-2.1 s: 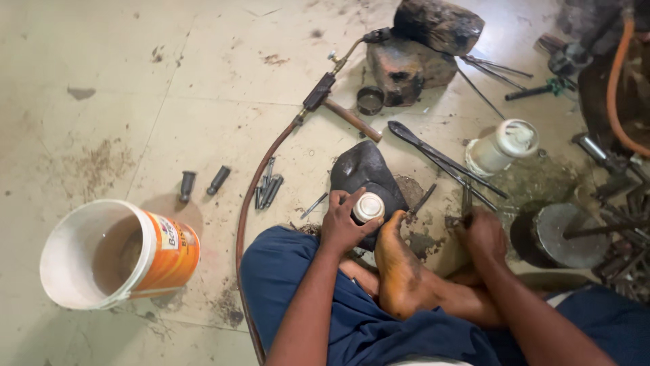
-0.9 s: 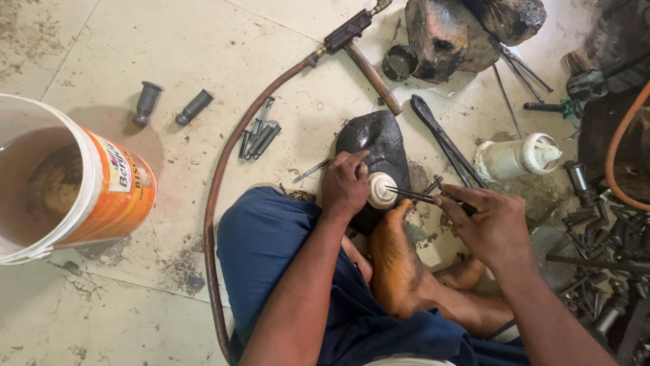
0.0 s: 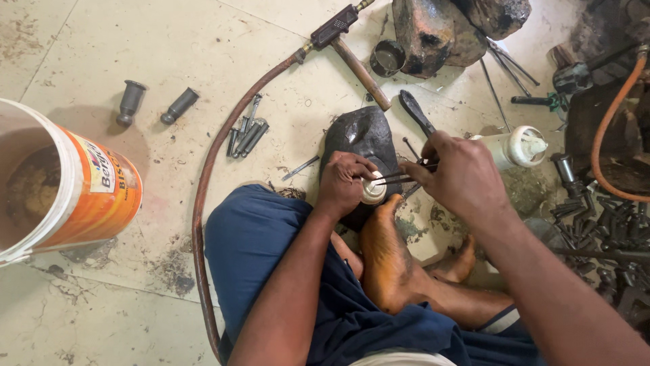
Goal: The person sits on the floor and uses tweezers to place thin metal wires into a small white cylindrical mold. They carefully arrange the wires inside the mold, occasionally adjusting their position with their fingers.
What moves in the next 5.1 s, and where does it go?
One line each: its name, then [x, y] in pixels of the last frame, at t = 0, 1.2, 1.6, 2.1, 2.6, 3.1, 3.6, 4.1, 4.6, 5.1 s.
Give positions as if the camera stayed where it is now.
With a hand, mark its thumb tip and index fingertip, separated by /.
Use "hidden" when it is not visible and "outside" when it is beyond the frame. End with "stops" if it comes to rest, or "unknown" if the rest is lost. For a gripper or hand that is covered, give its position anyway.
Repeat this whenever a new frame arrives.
dark metal tweezers: [404, 177] [404, 169] [393, 179] [380, 178] [386, 162] [411, 180] [451, 213] [439, 197] [411, 184] [385, 174]
left hand: [359, 177]/[371, 175] [335, 163]/[343, 160] [336, 161]/[344, 159] [338, 158]/[345, 158] [338, 160]/[344, 159] [354, 180]/[361, 148] [375, 210]/[375, 171] [379, 202]/[362, 154] [376, 199]/[369, 156] [377, 197]/[368, 155]
right hand: [410, 169]/[429, 163] [411, 153]/[426, 151] [404, 188]/[402, 175] [393, 165]/[390, 171] [401, 155]/[395, 139] [430, 178]/[433, 178] [479, 227]/[480, 213] [449, 205]/[453, 181] [425, 191]/[428, 166] [401, 180]/[394, 170]

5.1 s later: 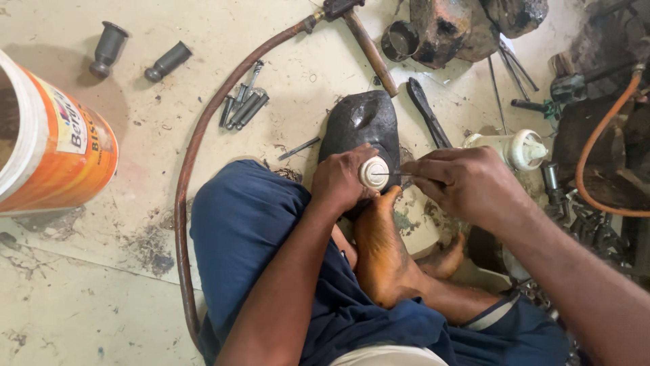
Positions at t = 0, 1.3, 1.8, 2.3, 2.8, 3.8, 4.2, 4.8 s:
small white round ridged mold: [374, 173] [378, 175] [375, 179] [373, 176] [372, 175] [375, 186] [384, 173] [381, 175]
dark metal tweezers: [398, 174] [428, 189] [449, 197] [420, 189] [394, 179] [441, 204] [453, 192] [429, 188]
left hand: [378, 195]/[375, 149] [372, 200]/[386, 148] [380, 203]/[374, 158] [371, 201]/[371, 153] [372, 199]/[371, 152] [374, 205]/[387, 162] [383, 199]/[376, 146] [378, 198]/[378, 151]
right hand: [414, 183]/[408, 171] [447, 190]/[449, 186] [465, 203]/[473, 187] [433, 198]/[441, 177] [409, 188]/[402, 178] [467, 209]/[467, 205] [472, 205]/[483, 188] [442, 198]/[453, 176]

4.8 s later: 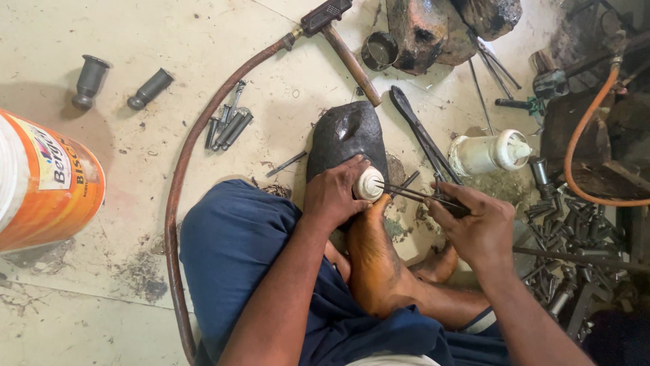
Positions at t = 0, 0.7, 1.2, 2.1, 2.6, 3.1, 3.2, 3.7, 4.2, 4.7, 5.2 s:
dark metal tweezers: [416, 195] [394, 185] [401, 171] [442, 205] [413, 200] [407, 192] [399, 189] [387, 184] [401, 175] [388, 187] [401, 179]
right hand: [430, 204]/[438, 182] [418, 193]/[410, 189] [421, 163]/[421, 149] [461, 213]/[464, 202] [427, 209]/[438, 190] [420, 199]/[424, 180] [415, 197]/[416, 183] [413, 193]/[406, 187] [418, 174]/[426, 155] [413, 199]/[401, 190] [422, 175]/[427, 164]

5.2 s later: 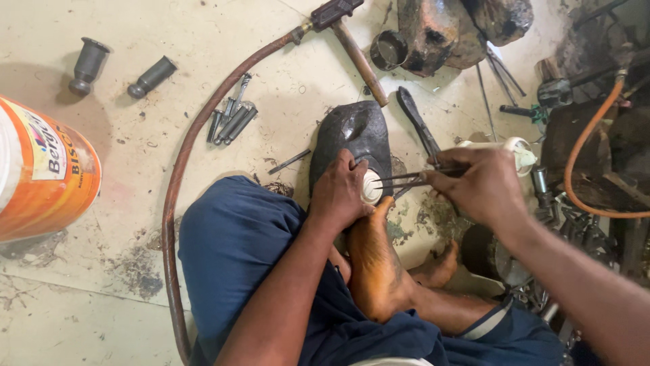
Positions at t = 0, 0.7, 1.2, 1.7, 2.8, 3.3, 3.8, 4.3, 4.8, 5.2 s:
small white round ridged mold: [372, 186] [364, 191] [359, 193] [365, 191] [362, 192] [358, 191] stops
dark metal tweezers: [408, 180] [437, 265] [446, 277] [455, 277] [444, 274] [445, 277] stops
left hand: [370, 203]/[364, 164] [363, 216]/[370, 165] [358, 219]/[365, 170] [365, 220]/[371, 166] [359, 216]/[371, 171] stops
right hand: [431, 176]/[435, 166] [449, 273]/[445, 266] [427, 277]/[432, 266] [425, 276]/[428, 265] stops

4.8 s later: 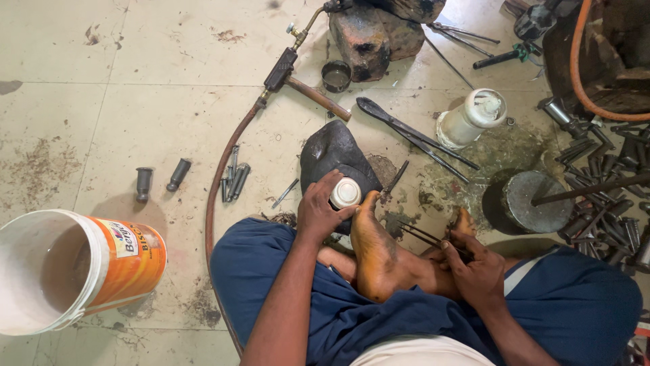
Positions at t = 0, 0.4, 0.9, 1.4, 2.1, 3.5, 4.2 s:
small white round ridged mold: [345, 193] [346, 192] [346, 193] [336, 202] [362, 242] [353, 255] [338, 244]
dark metal tweezers: [427, 237] [427, 237] [429, 240] [425, 196] [434, 201] stops
round black die: hidden hidden hidden hidden [374, 246] [365, 264] [420, 230]
left hand: [356, 210]/[341, 176] [356, 210]/[342, 177] [356, 209]/[342, 177] [343, 213]/[335, 186] [372, 255]/[367, 224] [359, 255]/[358, 234] [342, 243]/[334, 215]
right hand: [446, 245]/[449, 233] [444, 244]/[449, 233] [447, 243]/[451, 232] [431, 223]/[427, 200] [370, 277]/[369, 207] [366, 290]/[355, 235] [418, 246]/[423, 208]

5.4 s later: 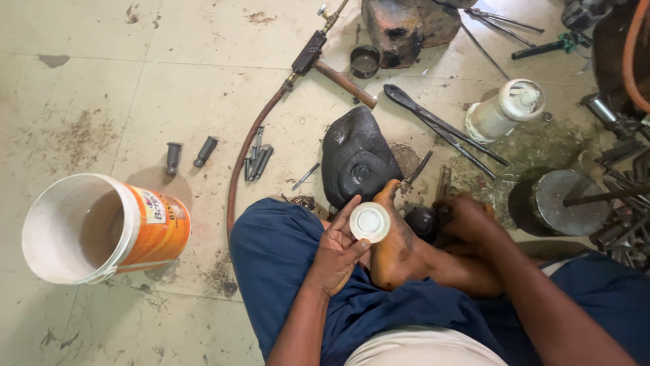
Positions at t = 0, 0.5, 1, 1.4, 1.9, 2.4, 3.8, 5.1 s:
small white round ridged mold: [370, 223] [348, 179] [369, 183] stops
dark metal tweezers: [444, 188] [449, 179] [361, 154] [310, 151] [292, 155] stops
left hand: [372, 241]/[360, 198] [355, 201]/[337, 165] [373, 205]/[359, 169] stops
right hand: [444, 228]/[436, 204] [467, 205]/[470, 189] [446, 200]/[439, 179] [414, 187]/[410, 164] [398, 184]/[396, 164] stops

